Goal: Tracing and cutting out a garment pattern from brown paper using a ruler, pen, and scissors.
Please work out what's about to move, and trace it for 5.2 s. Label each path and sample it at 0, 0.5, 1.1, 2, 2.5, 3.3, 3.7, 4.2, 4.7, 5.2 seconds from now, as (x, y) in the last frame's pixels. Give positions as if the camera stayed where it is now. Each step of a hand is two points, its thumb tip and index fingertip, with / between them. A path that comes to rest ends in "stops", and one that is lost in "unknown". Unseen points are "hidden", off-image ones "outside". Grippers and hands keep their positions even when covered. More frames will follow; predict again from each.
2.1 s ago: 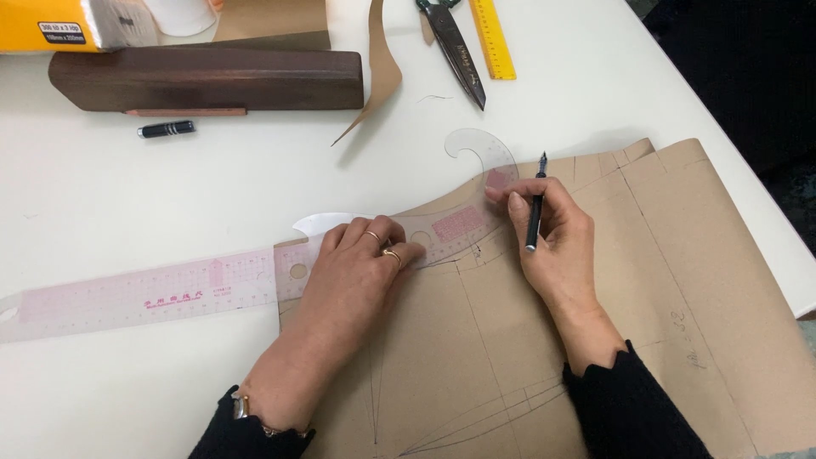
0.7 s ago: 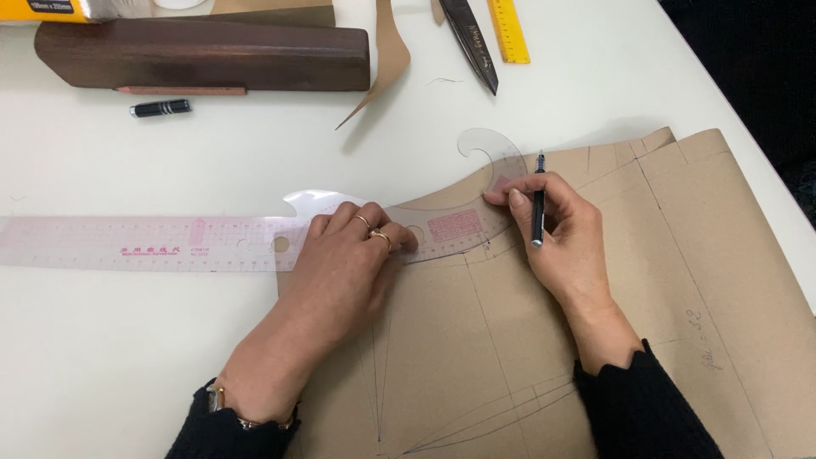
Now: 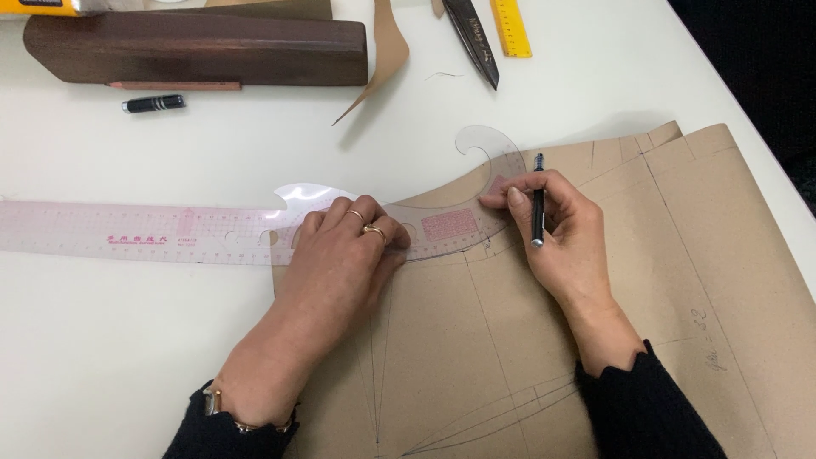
clear pink French curve ruler: (236, 237) (201, 223) (215, 208) (211, 201) stops
left hand: (394, 257)/(401, 244) (423, 269)/(418, 230) (419, 259)/(453, 245) (421, 260)/(448, 243) stops
right hand: (504, 190)/(498, 188) (508, 191)/(507, 192) (516, 203)/(506, 190) stops

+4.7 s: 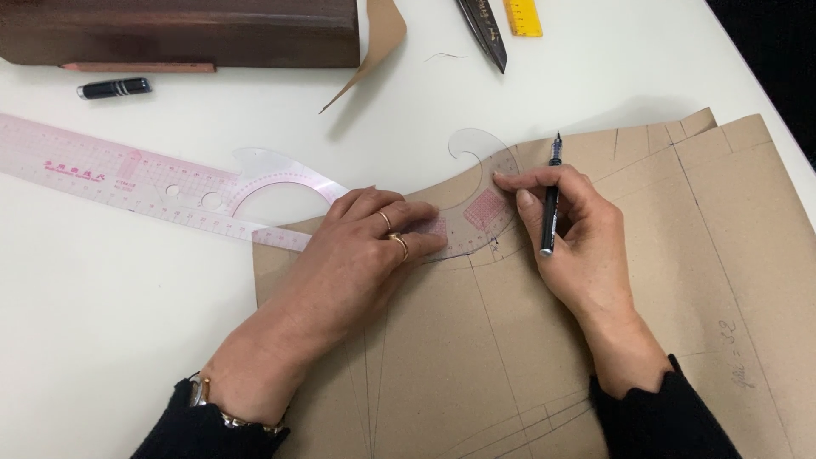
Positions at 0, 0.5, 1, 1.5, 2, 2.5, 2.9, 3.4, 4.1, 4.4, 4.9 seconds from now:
black pen: (552, 196) (550, 197) (551, 198) (602, 201) (601, 214) (603, 219) (604, 221) (609, 237) (606, 236) (608, 233) (605, 245)
left hand: (423, 255)/(444, 242) (418, 258)/(443, 243) (413, 260)/(443, 246) (418, 263)/(454, 249) (416, 271)/(457, 254) (417, 270)/(458, 254) (421, 267)/(459, 255) (407, 266)/(463, 250) (413, 265)/(460, 247) (412, 263)/(457, 243) (411, 274)/(468, 250)
right hand: (518, 196)/(505, 184) (518, 195)/(508, 185) (517, 197)/(505, 185) (615, 188)/(548, 180) (549, 214)/(544, 214) (554, 223)/(545, 231) (553, 224)/(549, 234) (558, 233)/(544, 235) (553, 231)/(541, 237) (556, 231)/(542, 236) (552, 239)/(540, 247)

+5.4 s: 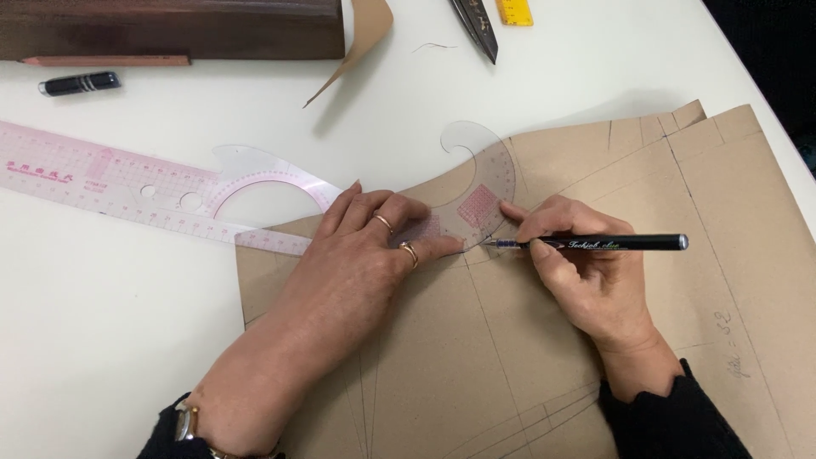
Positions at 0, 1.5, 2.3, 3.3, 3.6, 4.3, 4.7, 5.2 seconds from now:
clear pink French curve ruler: (153, 194) (154, 197) (157, 196) (178, 187) (167, 197) (189, 214) stops
black pen: (587, 242) (556, 268) (581, 255) (667, 271) (700, 297) (709, 304) outside outside
brown paper garment pattern: (520, 331) (520, 331) (520, 331) (520, 331) (520, 331) (570, 448) outside outside
left hand: (400, 264)/(457, 242) (403, 265)/(457, 244) (404, 266)/(459, 242) (404, 257)/(460, 232) (404, 249)/(451, 224) outside outside outside
right hand: (530, 237)/(519, 245) (498, 268)/(482, 266) (522, 253)/(507, 258) (605, 255)/(594, 250) (648, 254)/(623, 236) (659, 270)/(629, 251) outside/(717, 445) outside

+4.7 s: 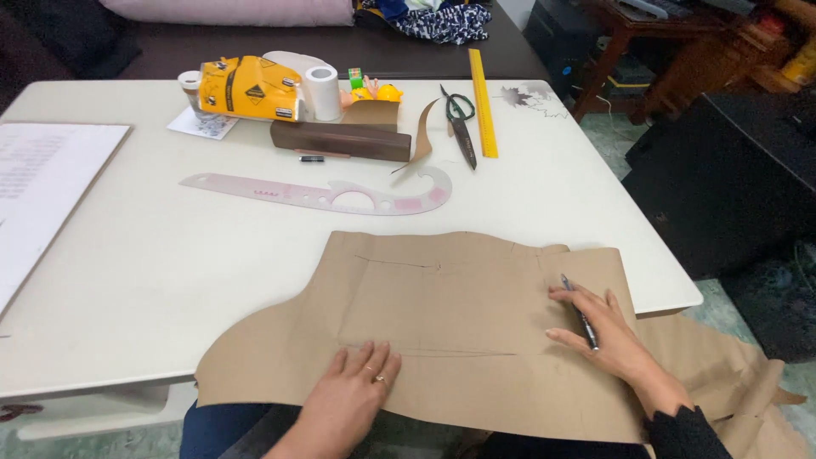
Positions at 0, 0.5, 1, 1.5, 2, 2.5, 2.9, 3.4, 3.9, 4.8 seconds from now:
black pen: (580, 314) (400, 349) (393, 341) (443, 240) (430, 228) stops
brown paper garment pattern: (446, 326) (304, 324) (274, 311) stops
green-handled tailor scissors: (459, 125) (459, 125) (459, 125) (459, 125) (459, 125) (459, 125) (459, 125) (459, 125) (463, 122) (377, 264)
left hand: (373, 389)/(395, 356) (116, 349)/(147, 328) (324, 321)/(315, 282) (322, 322)/(311, 286) (322, 317)/(310, 282) (319, 302)/(301, 273) (318, 297)/(296, 269) (320, 299)/(292, 262) (319, 294)/(289, 257) (287, 299)/(257, 275)
right hand: (550, 334)/(548, 302) (382, 369)/(376, 337) (384, 351)/(372, 335) (448, 249)/(448, 237) (437, 246)/(445, 228) (423, 311)/(431, 307) (428, 304)/(441, 308) (475, 159)/(482, 153) (469, 143)/(485, 139) (419, 308)/(408, 270)

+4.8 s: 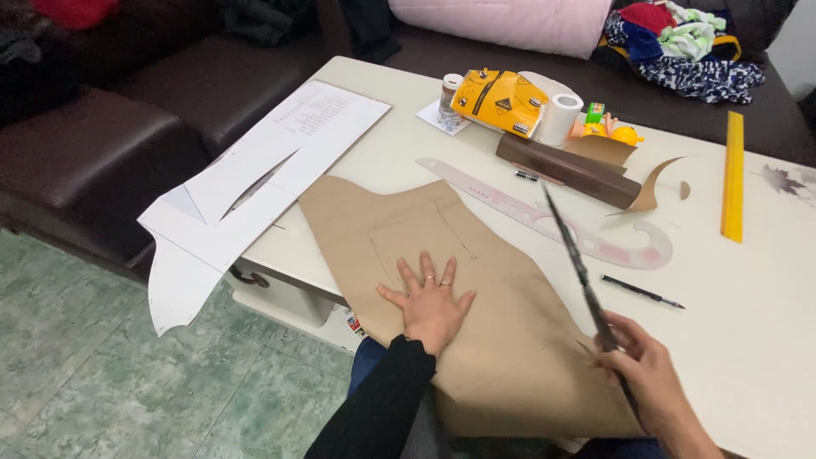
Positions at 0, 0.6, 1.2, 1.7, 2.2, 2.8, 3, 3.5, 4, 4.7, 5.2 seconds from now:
brown paper garment pattern: (446, 300) (446, 300) (462, 299) (456, 311) (456, 311) (456, 311) (456, 311) (456, 311) (455, 305) (463, 298) (463, 305)
green-handled tailor scissors: (593, 300) (551, 306) (554, 302) (543, 306) (537, 296) (493, 283) (497, 309) (531, 327) (738, 377) (681, 370) (704, 369)
left hand: (474, 291)/(452, 259) (386, 338)/(345, 321) (409, 352)/(375, 329) (409, 353)/(400, 294) (535, 284)/(523, 295) (497, 284)/(471, 297) (506, 310)/(480, 325) (532, 323)/(508, 329) (501, 326)/(490, 301) (502, 319)/(518, 315) (511, 326)/(523, 315)
right hand: (596, 361)/(594, 317) (560, 345)/(554, 312) (560, 339)/(554, 306) (549, 347)/(532, 317) (548, 330)/(536, 305) (596, 304)/(576, 293) (595, 306)/(585, 279) (561, 357)/(526, 319) (731, 430)/(724, 418) (663, 416)/(661, 401) (675, 416)/(677, 407)

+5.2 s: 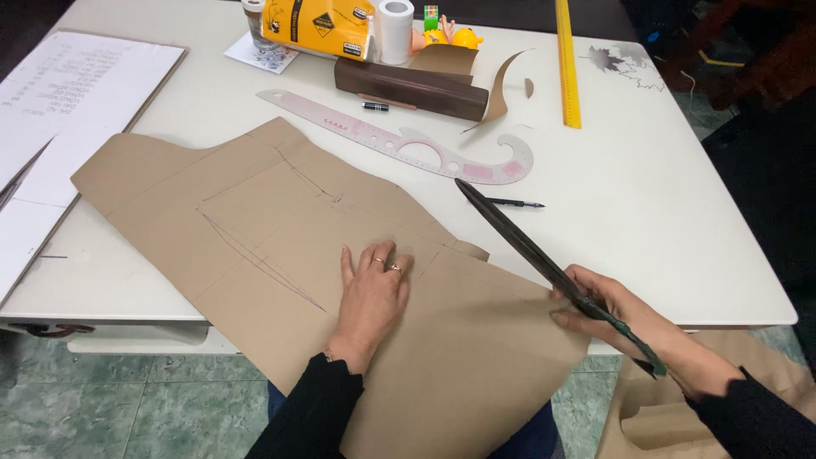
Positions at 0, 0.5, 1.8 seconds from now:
brown paper garment pattern: (338, 280) (348, 283) (349, 268)
green-handled tailor scissors: (565, 283) (551, 289) (599, 379)
left hand: (401, 280)/(410, 263) (441, 307)/(491, 282) (464, 294)/(492, 278)
right hand: (555, 316)/(556, 307) (531, 314)/(538, 305) (698, 380)/(676, 392)

